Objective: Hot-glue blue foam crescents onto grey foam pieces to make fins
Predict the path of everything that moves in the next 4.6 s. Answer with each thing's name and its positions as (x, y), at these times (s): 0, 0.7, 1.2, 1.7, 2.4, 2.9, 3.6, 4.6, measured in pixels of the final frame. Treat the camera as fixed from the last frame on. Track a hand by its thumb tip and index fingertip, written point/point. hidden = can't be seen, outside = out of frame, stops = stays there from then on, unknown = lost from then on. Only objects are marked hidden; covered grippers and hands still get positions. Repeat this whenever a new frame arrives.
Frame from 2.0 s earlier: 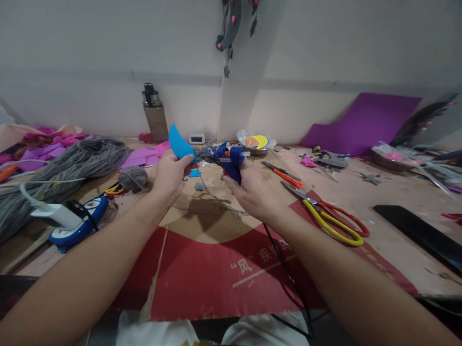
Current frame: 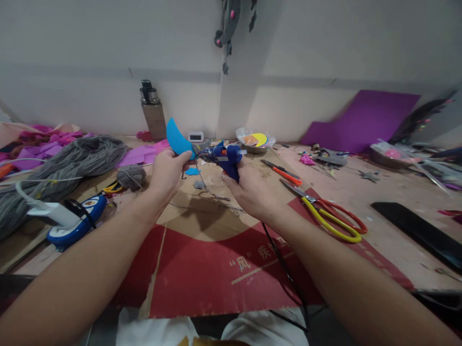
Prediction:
blue foam crescent partly wrapped in grey yarn: (182, 145) (189, 148) (189, 148) (184, 146) (189, 147) (199, 156) (213, 167) (221, 170)
dark blue hot glue gun: (227, 157) (231, 154) (233, 152) (230, 155) (262, 175) stops
strand of grey yarn: (213, 196) (212, 196) (213, 197) (213, 196) (213, 197) (216, 178) (235, 195) (237, 197)
right hand: (226, 174)/(221, 158) (227, 171)/(224, 156) (229, 170)/(227, 155) (226, 172)/(222, 158) (256, 164)/(264, 171) (208, 183)/(214, 174) (227, 168)/(226, 172) (229, 163)/(232, 167)

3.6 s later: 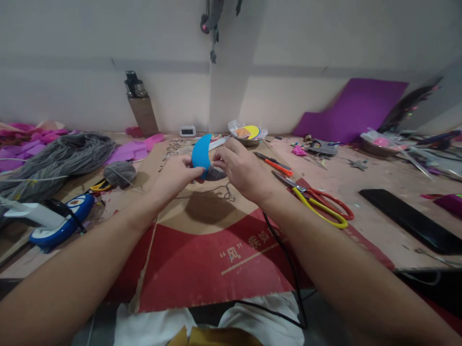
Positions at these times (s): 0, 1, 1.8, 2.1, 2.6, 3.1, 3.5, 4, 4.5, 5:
blue foam crescent partly wrapped in grey yarn: (202, 161) (210, 164) (211, 162) (211, 162) (211, 164) (205, 157) (214, 149) (206, 168) (206, 171) (204, 167)
left hand: (203, 171)/(203, 173) (214, 174)/(214, 175) (217, 172)/(218, 171) (217, 170)/(218, 170) (220, 178)/(218, 173) (215, 166)/(211, 167) (206, 149)/(215, 167) (207, 153)/(203, 157) (209, 156)/(202, 152) (212, 160)/(210, 161)
right hand: (215, 161)/(214, 165) (217, 157)/(221, 161) (219, 153)/(225, 162) (219, 153)/(226, 164) (217, 159)/(226, 168) (218, 156)/(219, 147) (219, 151)/(224, 154) (210, 163)/(217, 168) (207, 163)/(213, 170) (209, 160)/(216, 167)

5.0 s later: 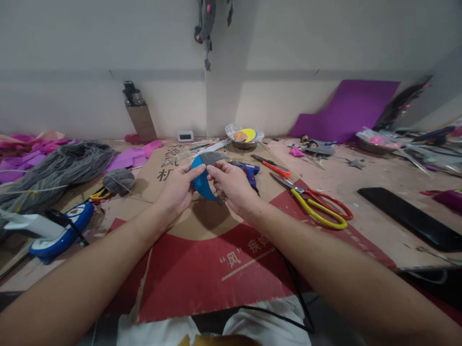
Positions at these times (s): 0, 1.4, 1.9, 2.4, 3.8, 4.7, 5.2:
blue foam crescent partly wrapped in grey yarn: (201, 173) (94, 133) (163, 149) (167, 149) (176, 155) (180, 156) (179, 156)
dark blue hot glue gun: (248, 171) (248, 171) (243, 170) hidden (210, 159) (216, 151) (217, 150)
strand of grey yarn: (220, 200) (201, 143) (205, 220) (203, 220) (203, 224) stops
left hand: (209, 166)/(208, 166) (103, 134)/(99, 132) (172, 151)/(171, 148) (177, 154)/(174, 152) (185, 162)/(182, 158) stops
right hand: (207, 166)/(213, 172) (250, 147)/(242, 160) (237, 177)/(248, 177) unknown

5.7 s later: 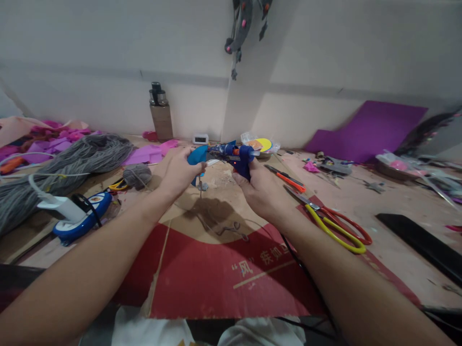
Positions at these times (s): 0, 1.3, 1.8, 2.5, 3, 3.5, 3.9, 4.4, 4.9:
blue foam crescent partly wrapped in grey yarn: (199, 156) (204, 158) (203, 154) (147, 125) (202, 148) (211, 160) (220, 171) (226, 176) (227, 176)
dark blue hot glue gun: (239, 156) (259, 148) (253, 178) (266, 177) (266, 177) (266, 177) hidden hidden hidden
strand of grey yarn: (215, 227) (213, 223) (217, 224) (216, 163) (222, 200) (229, 200) (235, 199) (239, 199) (239, 201)
left hand: (205, 164)/(203, 157) (211, 167)/(206, 163) (214, 161)/(208, 157) (158, 129)/(149, 127) (212, 154)/(205, 150) (218, 169)/(213, 167) (225, 180)/(227, 177) (229, 187)/(231, 185) (230, 186)/(228, 186)
right hand: (235, 173)/(231, 162) (249, 161)/(251, 155) (248, 166)/(256, 173) (225, 173)/(222, 180) (218, 177)/(222, 162) (229, 176)/(223, 180) (235, 170)/(231, 172) (239, 166)/(237, 169) (241, 163)/(239, 169)

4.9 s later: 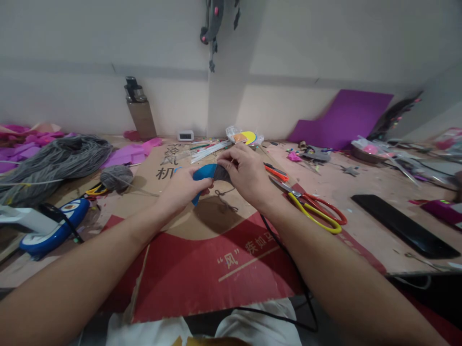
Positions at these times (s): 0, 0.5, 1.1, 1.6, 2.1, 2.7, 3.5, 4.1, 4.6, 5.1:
blue foam crescent partly wrapped in grey yarn: (209, 173) (211, 173) (210, 170) (204, 172) (204, 171) (212, 153) (205, 150) (135, 117) (133, 117) (161, 126)
strand of grey yarn: (222, 197) (228, 194) (229, 196) (229, 198) (226, 199) (226, 194) (221, 190) (206, 139) (206, 141) (222, 136)
left hand: (212, 183)/(211, 183) (216, 182)/(213, 182) (212, 179)/(211, 174) (209, 176)/(211, 174) (204, 172)/(210, 155) (217, 175)/(214, 177) (205, 164)/(201, 174) (140, 135)/(141, 140) (143, 135)/(144, 141) unknown
right hand: (221, 159)/(219, 165) (220, 159)/(222, 165) (218, 161)/(225, 170) (216, 171)/(223, 176) (213, 175)/(218, 178) (217, 165)/(220, 168) (224, 159)/(221, 165) (242, 141)/(247, 151) (246, 147)/(246, 157) (282, 140)/(279, 152)

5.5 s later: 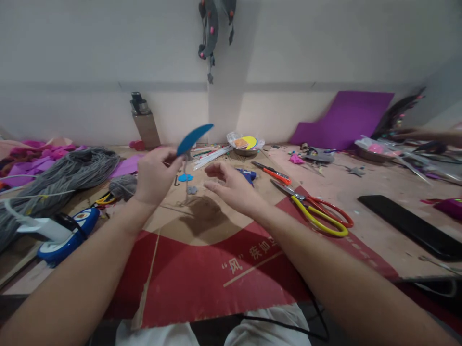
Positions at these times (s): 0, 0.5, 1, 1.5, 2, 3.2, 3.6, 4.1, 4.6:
blue foam crescent partly wrapped in grey yarn: (188, 144) (209, 159) (214, 162) (213, 161) (215, 162) (213, 170) (208, 165) (192, 155) (185, 155)
strand of grey yarn: (187, 196) (224, 199) (231, 196) (232, 195) (231, 197) (230, 199) (231, 196) (215, 193) (217, 200)
left hand: (182, 157)/(182, 158) (205, 171)/(201, 179) (214, 174)/(210, 183) (215, 172)/(210, 179) (209, 172)/(210, 176) (208, 173)/(208, 175) (208, 172)/(207, 176) (198, 164)/(196, 165) (189, 160)/(187, 163)
right hand: (204, 184)/(206, 177) (218, 170)/(217, 164) (223, 163)/(225, 168) (222, 161)/(223, 168) (224, 164)/(220, 158) (220, 173)/(211, 174) (225, 171)/(214, 153) (230, 158)/(231, 168) unknown

